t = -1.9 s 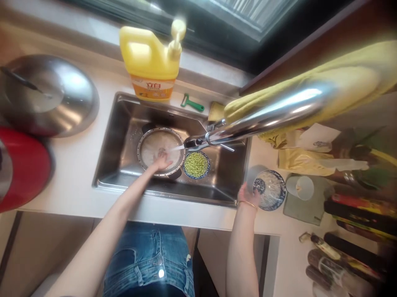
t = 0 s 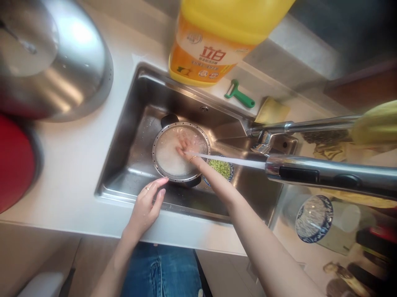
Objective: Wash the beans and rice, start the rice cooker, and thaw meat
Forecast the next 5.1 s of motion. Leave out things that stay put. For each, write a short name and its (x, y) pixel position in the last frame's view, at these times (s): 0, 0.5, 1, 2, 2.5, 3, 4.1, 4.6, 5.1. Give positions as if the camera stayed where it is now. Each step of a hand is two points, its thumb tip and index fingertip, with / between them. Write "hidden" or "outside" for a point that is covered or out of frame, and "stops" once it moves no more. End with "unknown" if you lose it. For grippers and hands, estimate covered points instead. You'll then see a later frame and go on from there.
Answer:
steel pot with rice strainer insert: (181, 152) (181, 152) (181, 152) (181, 152) (181, 152) (181, 152) (177, 153) (173, 156) (173, 157)
left hand: (162, 190)/(168, 181) (160, 192)/(167, 183) (159, 193)/(166, 184) (158, 193)/(165, 184) (159, 191)/(165, 182) (161, 149)/(163, 139) (172, 124)/(159, 97) (174, 120)/(157, 93) (177, 115)/(162, 97)

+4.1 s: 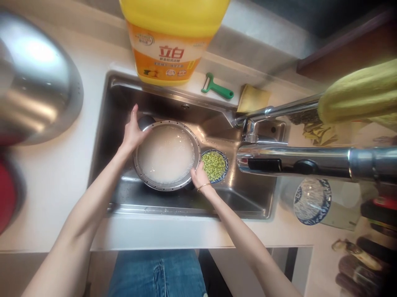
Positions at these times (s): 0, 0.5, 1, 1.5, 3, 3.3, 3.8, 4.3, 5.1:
steel pot with rice strainer insert: (167, 155) (162, 159) (162, 161) (160, 161) (156, 162) (155, 163) (153, 166) (152, 175) (147, 184)
left hand: (155, 128)/(138, 104) (153, 124)/(133, 100) (154, 119)/(139, 103) (150, 130)/(139, 105) (148, 127)/(139, 101) (147, 126)/(138, 100) (150, 121)/(140, 91) (149, 112)/(138, 72) (153, 109)/(141, 60)
right hand: (193, 168)/(197, 163) (190, 171)/(192, 167) (190, 175)/(192, 170) (188, 175)/(190, 171) (185, 178)/(186, 173) (185, 179)/(186, 175) (187, 183)/(187, 180) (190, 193)/(190, 189) (187, 202)/(187, 198)

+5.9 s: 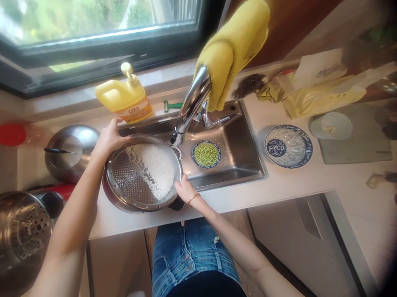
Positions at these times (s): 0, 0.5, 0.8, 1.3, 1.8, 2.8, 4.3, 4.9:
right hand: (178, 182)/(179, 180) (176, 184)/(176, 182) (175, 184)/(176, 182) (174, 185)/(174, 183) (172, 185)/(172, 184) (171, 186)/(172, 184) (169, 188)/(169, 187) (168, 189)/(168, 187)

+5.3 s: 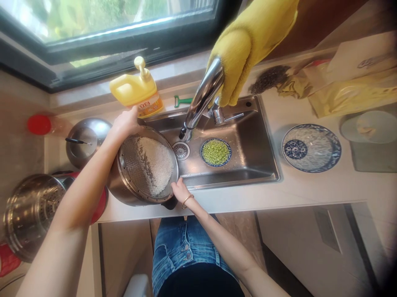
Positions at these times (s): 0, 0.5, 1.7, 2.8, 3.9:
steel pot with rice strainer insert: (145, 166) (144, 165) (178, 157) stops
left hand: (144, 130)/(139, 110) (144, 130)/(139, 110) (159, 150)/(150, 142) (163, 153)/(153, 145) (163, 154)/(154, 146)
right hand: (173, 183)/(174, 182) (173, 183)/(173, 181) (199, 155)/(201, 150) (180, 143)/(187, 142) (180, 168)/(179, 159)

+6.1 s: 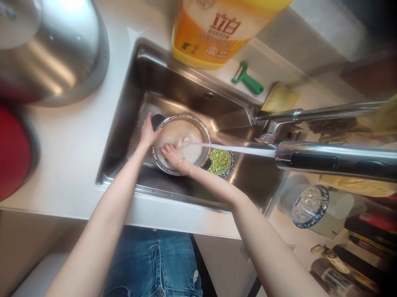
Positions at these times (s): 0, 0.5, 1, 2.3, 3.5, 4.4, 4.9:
right hand: (167, 154)/(162, 149) (181, 153)/(179, 147) unknown

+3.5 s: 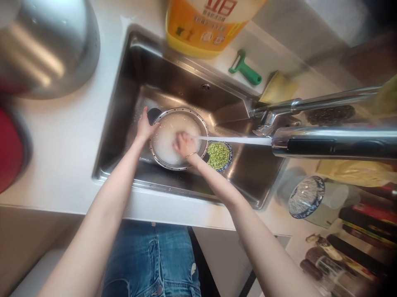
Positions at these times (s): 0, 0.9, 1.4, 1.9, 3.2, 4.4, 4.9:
steel pot with rice strainer insert: (179, 139) (179, 139) (177, 140) (179, 139) (193, 154) (180, 193) (157, 197)
left hand: (161, 124)/(149, 106) (161, 125)/(148, 105) (159, 125)/(145, 106) (161, 125)/(142, 103) (150, 116)/(101, 63) (144, 139)/(84, 71) (131, 131)/outside
right hand: (177, 142)/(179, 134) (171, 140)/(170, 133) (221, 132)/(215, 128) (239, 144)/(231, 144) (231, 174)/(241, 152) (223, 214)/(236, 190) (197, 219)/(211, 193)

